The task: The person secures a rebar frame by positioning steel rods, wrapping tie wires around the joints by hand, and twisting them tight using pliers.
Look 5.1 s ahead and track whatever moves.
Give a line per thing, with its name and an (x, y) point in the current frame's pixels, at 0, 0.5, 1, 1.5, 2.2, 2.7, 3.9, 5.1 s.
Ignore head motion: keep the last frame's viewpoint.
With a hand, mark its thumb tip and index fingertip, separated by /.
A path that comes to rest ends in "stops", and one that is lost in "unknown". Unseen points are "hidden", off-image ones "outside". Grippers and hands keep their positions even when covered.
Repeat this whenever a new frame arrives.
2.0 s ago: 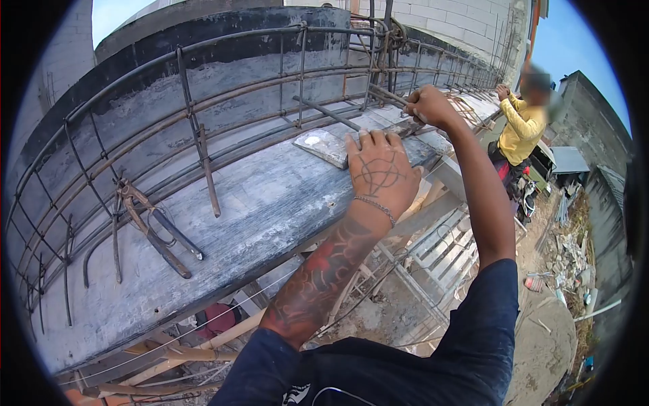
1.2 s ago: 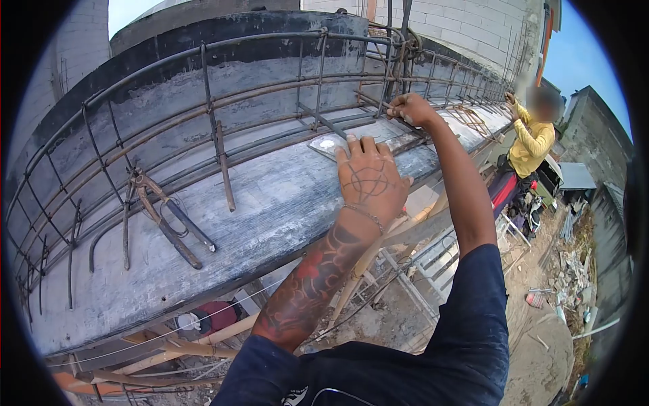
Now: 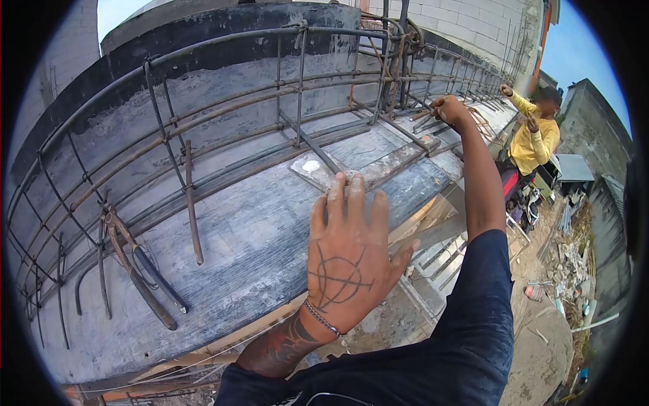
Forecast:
blue-handled pliers: (138, 264) (138, 264) (138, 264) (138, 264) (123, 230) (116, 374) (90, 328) (169, 256)
thin tie wire: hidden hidden hidden (207, 398) outside hidden outside outside
left hand: (410, 242)/(379, 196) (405, 242)/(376, 197) (374, 399)/(382, 381) (202, 395)/(201, 401) outside unknown
right hand: (433, 113)/(428, 109) (442, 98)/(446, 98) (304, 130)/(315, 109) (159, 333)/(155, 294) (147, 269)/(132, 234) outside/(156, 399) (207, 360)/(212, 356) (191, 294)/(190, 268)

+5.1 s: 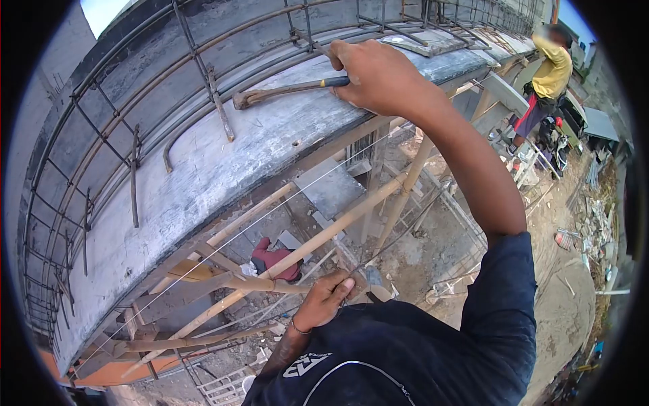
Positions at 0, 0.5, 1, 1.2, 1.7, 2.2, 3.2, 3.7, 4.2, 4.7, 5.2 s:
blue-handled pliers: (299, 87) (284, 84) hidden hidden hidden (235, 114) (324, 88) stops
thin tie wire: (353, 274) (355, 268) (333, 260) (326, 257) (325, 253) (332, 238) (384, 164) (400, 158) (419, 169) (423, 162) (426, 170)
right hand: (344, 87)/(347, 65) (335, 77)/(338, 65) unknown

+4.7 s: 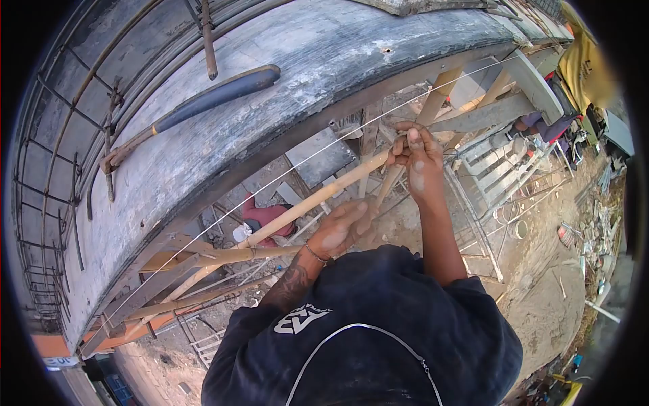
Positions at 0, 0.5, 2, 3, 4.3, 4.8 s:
thin tie wire: (388, 173) (389, 186) outside outside outside outside
left hand: (362, 202)/(375, 207) (380, 221)/(368, 241) outside outside outside outside
right hand: (413, 129)/(395, 128) (399, 127)/(387, 135) outside outside outside outside

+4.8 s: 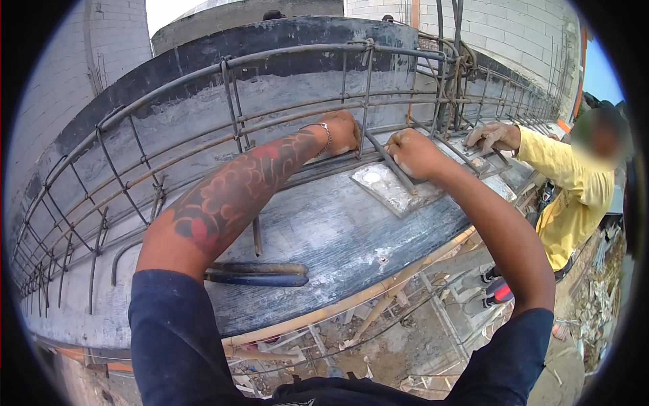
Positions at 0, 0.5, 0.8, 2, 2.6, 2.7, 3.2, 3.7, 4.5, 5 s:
thin tie wire: (373, 144) (364, 148) (359, 148) (368, 150) (380, 153) (382, 153) (382, 154) (370, 152) (371, 148) (370, 146)
left hand: (357, 147)/(352, 143) (354, 144)/(347, 141) (347, 146)/(340, 145) (366, 151)/(365, 146) (384, 161)/(358, 145) (384, 161)/(357, 146) (386, 167)/(358, 151) (387, 169)/(358, 152) (391, 164)/(354, 144) (381, 167)/(360, 142)
right hand: (387, 148)/(392, 154) (374, 158)/(382, 152) (372, 158)/(382, 155) (386, 157)/(380, 151) (394, 160)/(381, 148) (398, 157)/(387, 150) (393, 157)/(386, 158) (379, 147)/(377, 151) (377, 143)/(380, 150) (375, 144)/(383, 151)

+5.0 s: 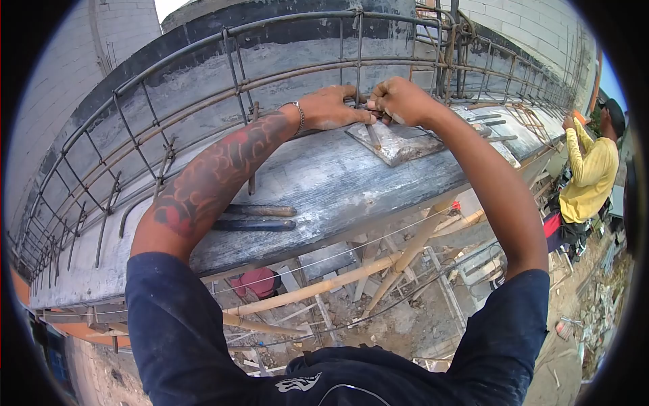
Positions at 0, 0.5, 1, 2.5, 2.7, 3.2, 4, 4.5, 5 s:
blue-handled pliers: (243, 217) (243, 217) (243, 217) (243, 217) (243, 217) (243, 217) (243, 217) (220, 219) (439, 192)
thin tie wire: (366, 105) (363, 106) (366, 109) (363, 108) (362, 108) (360, 108) (353, 108) (356, 112) (358, 106)
left hand: (374, 121)/(357, 102) (375, 122)/(352, 95) (374, 127)/(356, 102) (373, 128)/(354, 109) (373, 128)/(356, 107) (375, 126)/(350, 90) (363, 133)/(349, 98) (344, 128)/(352, 101) (374, 120)/(355, 103)
right hand: (371, 102)/(379, 110) (368, 102)/(377, 103) (374, 105)/(378, 107) (373, 111)/(369, 97) (375, 109)/(370, 98) (375, 106)/(374, 101) (312, 179)/(326, 147) (270, 238)/(270, 223) (477, 261)/(502, 257)

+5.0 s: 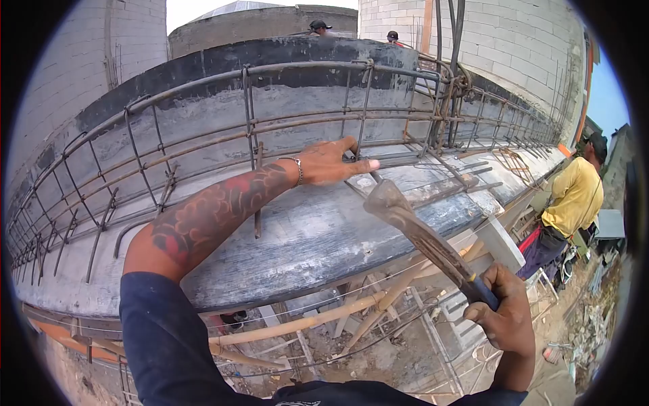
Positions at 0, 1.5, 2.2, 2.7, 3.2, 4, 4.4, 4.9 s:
blue-handled pliers: (431, 244) (413, 154) (413, 156) (412, 146) (414, 155) (413, 158) (410, 150) (414, 160)
left hand: (375, 173)/(355, 153) (378, 182)/(350, 154) (379, 185)/(351, 153) (381, 184)/(353, 153) (381, 185)/(354, 153) (379, 190)/(351, 147) stops
right hand: (463, 302)/(485, 297) (449, 158)/(443, 147) (455, 163)/(452, 146) (455, 152)/(444, 126) (451, 170)/(463, 153) (442, 149)/(465, 167) (454, 155)/(447, 132) (444, 173)/(459, 161)

